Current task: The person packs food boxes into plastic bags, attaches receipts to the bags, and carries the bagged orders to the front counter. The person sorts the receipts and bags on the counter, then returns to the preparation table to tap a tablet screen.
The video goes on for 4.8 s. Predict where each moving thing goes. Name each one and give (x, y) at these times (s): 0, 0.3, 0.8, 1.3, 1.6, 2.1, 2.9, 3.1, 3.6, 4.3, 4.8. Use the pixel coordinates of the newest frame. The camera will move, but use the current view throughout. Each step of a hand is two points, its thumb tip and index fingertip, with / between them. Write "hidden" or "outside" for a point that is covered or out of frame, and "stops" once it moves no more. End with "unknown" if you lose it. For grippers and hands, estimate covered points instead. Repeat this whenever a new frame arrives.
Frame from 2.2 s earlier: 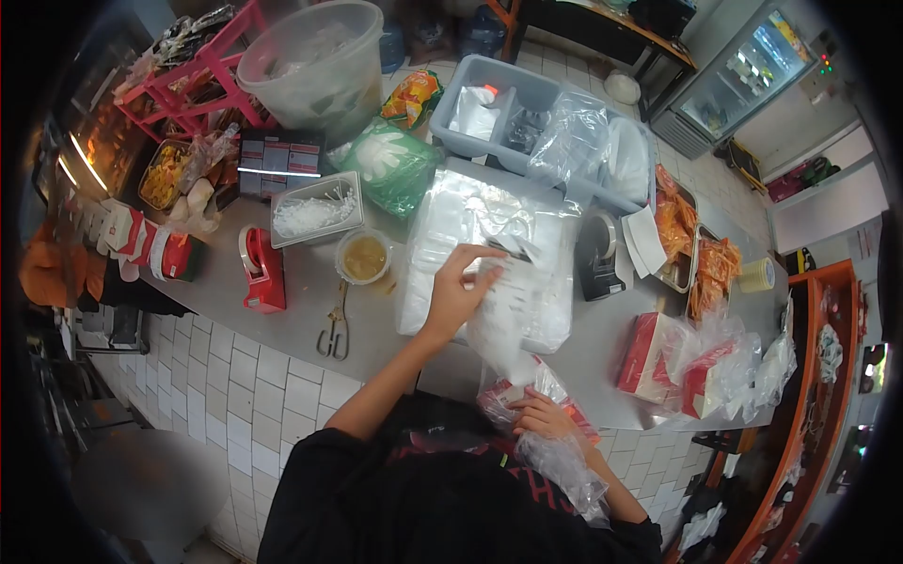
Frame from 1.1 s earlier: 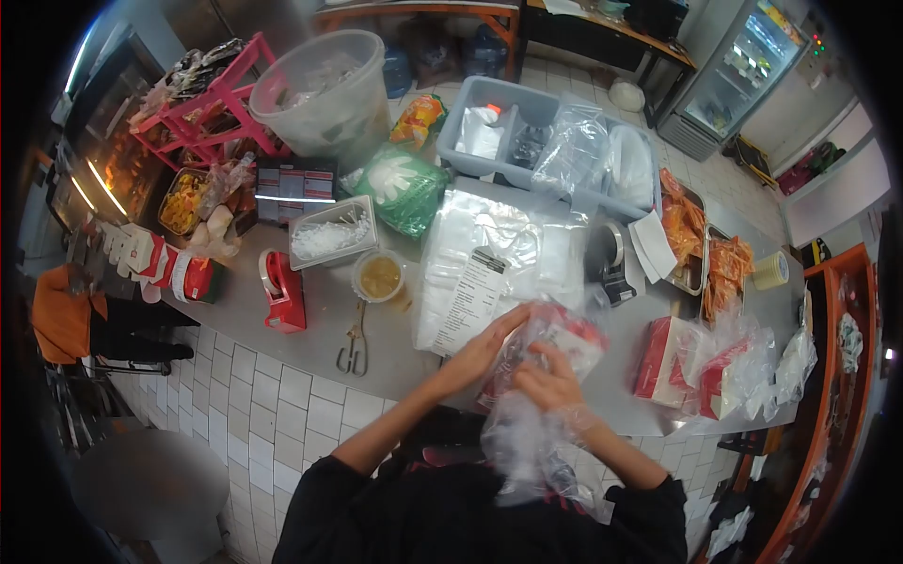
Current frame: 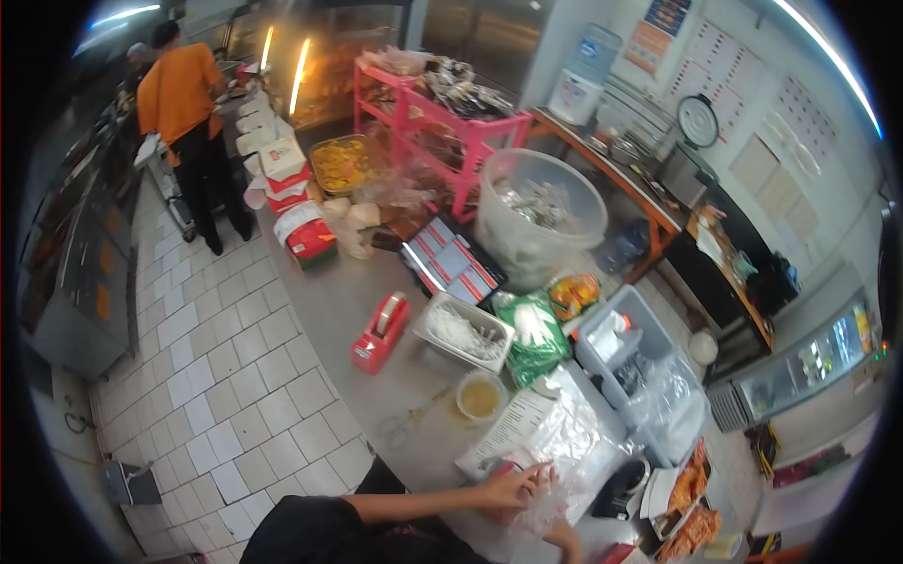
white printed receipt: (509, 429) (509, 429) (509, 429) (509, 429) (509, 429) (509, 429) (509, 429) (509, 429) (560, 454) (669, 497) (546, 540)
red and white food box: (516, 486) (505, 493) (505, 492) (517, 493) (515, 511) (527, 504) (530, 505) (531, 502) (523, 511) stops
clear plastic bag: (536, 501) (526, 513) (530, 508) (527, 507) (518, 497) (513, 499) (495, 503) (500, 502) (486, 477) stops
left hand: (525, 506)/(548, 467) (518, 514)/(538, 503) (522, 516)/(535, 507) (525, 510)/(536, 504) (522, 501)/(523, 492) (527, 500)/(523, 491) (520, 518)/(525, 511) (529, 518)/(534, 507) (541, 414)/(546, 383) (684, 477)/(681, 466) (559, 511)/(571, 505)
right hand: (528, 512)/(533, 484) (508, 359)/(513, 351) (535, 354)/(543, 356) (543, 532)/(550, 521) (536, 524)/(543, 517) (527, 514)/(537, 509) (538, 520)/(536, 517) (536, 518)/(536, 515) (636, 500)/(633, 503) (668, 546)/(684, 531) (575, 545)/(597, 534)

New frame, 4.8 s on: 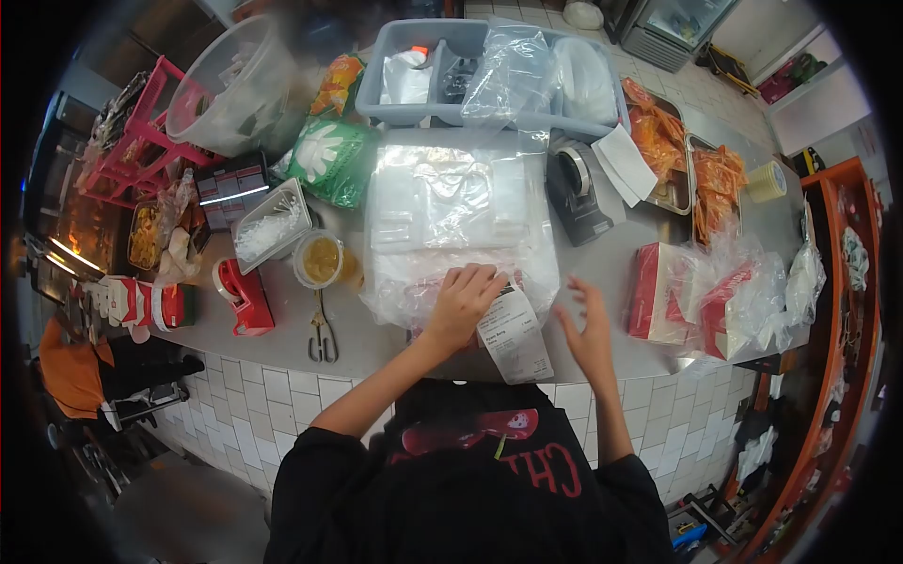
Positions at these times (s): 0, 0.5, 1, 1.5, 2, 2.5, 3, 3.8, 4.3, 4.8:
white printed receipt: (514, 333) (501, 333) (501, 318) (501, 318) (501, 318) (492, 309) (625, 283) hidden hidden hidden
red and white food box: (459, 313) (459, 313) (459, 313) (459, 313) (459, 313) (465, 329) (615, 305) (633, 292) stops
clear plastic bag: (430, 300) (430, 300) (430, 300) (430, 300) (430, 300) (435, 315) (600, 315) (633, 278) stops
white printed receipt: (157, 306) (157, 306) (157, 306) (157, 306) (157, 306) (157, 306) (157, 306) (157, 306) (159, 299) (178, 320)
left hand: (492, 291)/(496, 274) (484, 325)/(503, 295) (574, 286)/(578, 275) (603, 243)/(604, 244) (570, 242)/(567, 219) (472, 286)/(462, 269) (573, 325)/(574, 317) (220, 365)/(229, 365) (166, 299)/(155, 291) (173, 317)/(178, 321)
right hand: (558, 311)/(573, 279) (500, 280)/(530, 289) (600, 205)/(605, 211) (629, 338)/(627, 346) (529, 373)/(512, 372) (466, 364)/(469, 354) (611, 327)/(641, 306) (645, 277)/(671, 260) (715, 307)/(722, 303) (567, 169)/(580, 158)

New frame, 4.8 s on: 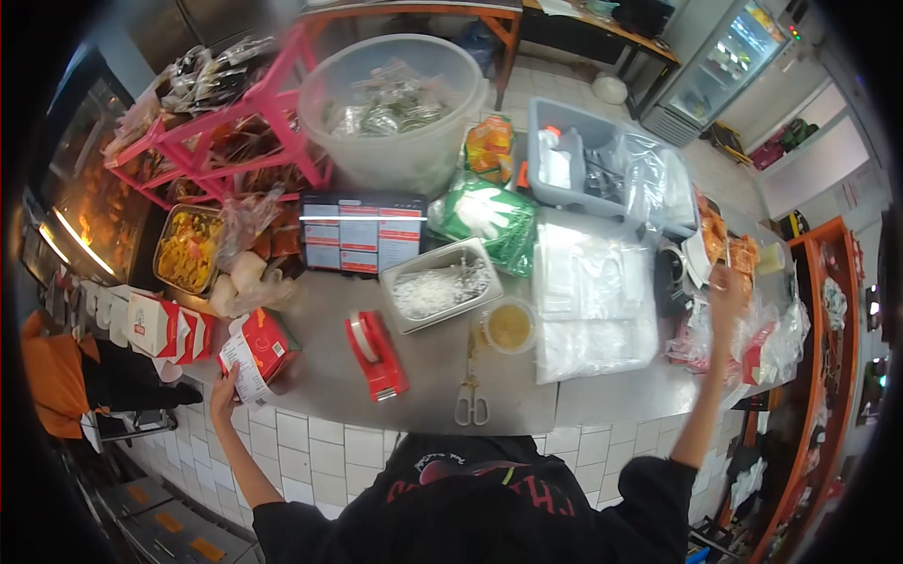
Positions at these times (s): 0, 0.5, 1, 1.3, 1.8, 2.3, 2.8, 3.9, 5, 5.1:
clear plastic bag: (655, 180) (667, 193) (490, 387) (424, 458) (361, 444) (376, 460) (391, 470) (585, 384) (589, 349) (588, 344)
left hand: (235, 363)/(233, 366) (313, 371)/(306, 362) (470, 430)/(465, 418) (399, 473)/(414, 463) (382, 480)/(384, 459) (388, 496)/(389, 489) (393, 505)/(404, 493) (529, 453)/(522, 459) (596, 405)/(588, 396) (592, 403)/(584, 396)
right hand: (716, 278)/(719, 271) (667, 217)/(673, 214) (515, 424)/(521, 418) (427, 447)/(444, 444) (389, 489)/(383, 471) (394, 508)/(399, 489) (404, 516)/(412, 503) (696, 354)/(711, 357) (532, 163)/(535, 163) (532, 172)/(536, 170)

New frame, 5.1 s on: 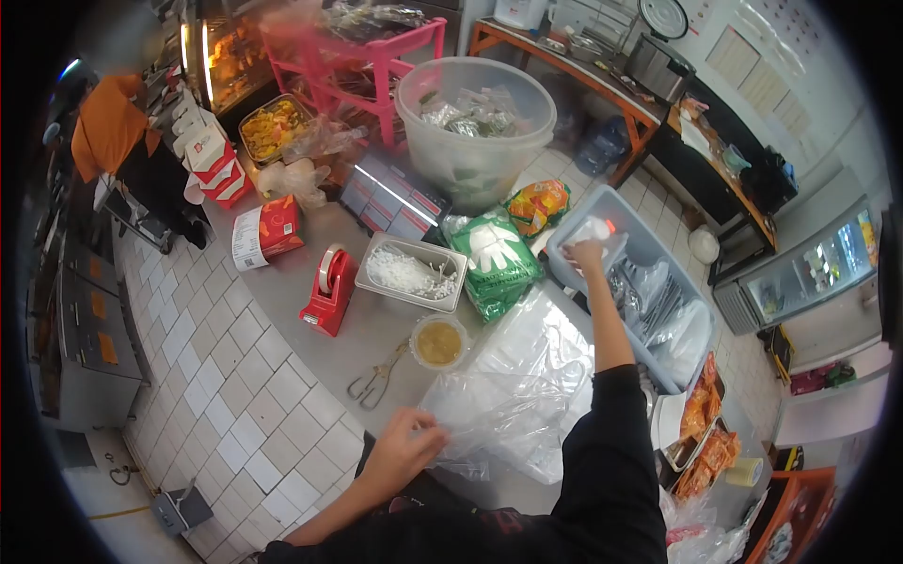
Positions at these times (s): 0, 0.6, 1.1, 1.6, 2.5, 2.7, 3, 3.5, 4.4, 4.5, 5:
red and white food box: (269, 230) (269, 230) (269, 230) (269, 230) (265, 227) (261, 237) (259, 234) (265, 238) (502, 408) (526, 438) (516, 480)
clear plastic bag: (501, 416) (544, 363) (544, 363) (544, 363) (544, 363) (544, 363) (544, 363) (544, 363) (512, 397) (532, 430) (534, 449)
white printed receipt: (248, 238) (248, 238) (248, 238) (256, 242) (421, 258) stops
small clear plastic packet: (586, 237) (711, 213) hidden hidden hidden hidden hidden hidden hidden hidden hidden
left hand: (443, 445)/(439, 431) (552, 429)/(551, 424) (377, 342)/(385, 335) (256, 261)/(247, 258) (253, 254)/(253, 230) (248, 262)/(250, 239) (247, 264)/(251, 243) (239, 314)/(244, 309) (468, 341)/(483, 326) (502, 405)/(520, 388) (553, 446)/(574, 428)
right hand: (564, 249)/(569, 249) (713, 272)/(715, 269) (564, 450)/(566, 437) (316, 295)/(329, 291) (251, 282)/(256, 285) (258, 247)/(262, 256) (270, 264)/(281, 277) (262, 262)/(235, 227) (505, 444)/(511, 375) (508, 463)/(510, 408) (555, 495)/(565, 479)

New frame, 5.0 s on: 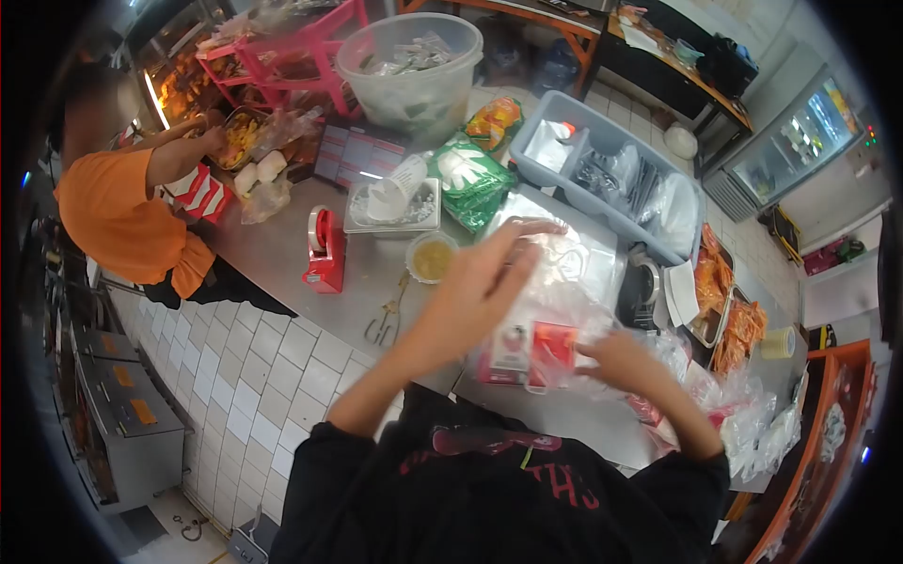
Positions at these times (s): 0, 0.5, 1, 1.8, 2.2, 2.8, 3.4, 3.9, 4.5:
red and white food box: (533, 354) (508, 356) (521, 372) (467, 378) (494, 323) (446, 374) (450, 375) (448, 370) (456, 378)
clear plastic bag: (550, 336) (548, 384) (562, 397) (500, 393) (508, 359) (467, 375) (469, 380) (466, 390) (456, 367)
left hand: (530, 258)/(549, 245) (451, 400)/(454, 306) (553, 403)/(557, 393) (454, 345)/(468, 327) (446, 363)/(479, 384) (435, 369)/(422, 323) (448, 390)/(449, 366) (441, 391)/(446, 374) (442, 383)/(438, 367)
right hand: (583, 373)/(588, 354) (602, 434)/(624, 359) (574, 407)/(583, 374) (492, 403)/(484, 384) (509, 362)/(515, 345) (449, 362)/(459, 337) (419, 196)/(424, 189) (473, 370)/(477, 369) (472, 394)/(466, 383)

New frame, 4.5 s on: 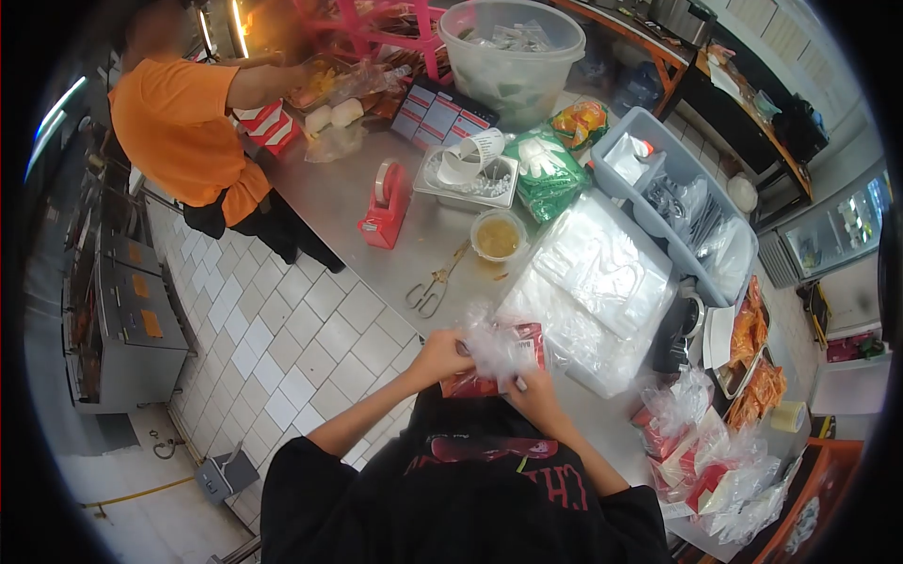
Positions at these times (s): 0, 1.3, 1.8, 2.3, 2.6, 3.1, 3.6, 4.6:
clear plastic bag: (494, 350) (474, 371) (475, 376) (480, 370) (479, 367) (474, 361) (485, 357) (485, 357)
white printed receipt: (470, 158) (470, 158) (470, 158) (470, 158) (470, 158) (475, 155) (361, 286) (278, 280)
left hand: (477, 362)/(477, 346) (469, 388)/(485, 363) (465, 383)/(478, 362) (470, 373)/(483, 357) (466, 370)/(474, 349) (492, 159)/(489, 141) (323, 233)/(347, 219) (239, 238)/(267, 224)
right hand: (504, 381)/(503, 368) (500, 376)/(498, 370) (519, 359)/(521, 354) (504, 373)/(507, 367) (506, 363)/(510, 362) (523, 350)/(524, 351) (349, 305)/(353, 297) (365, 241)/(371, 245)

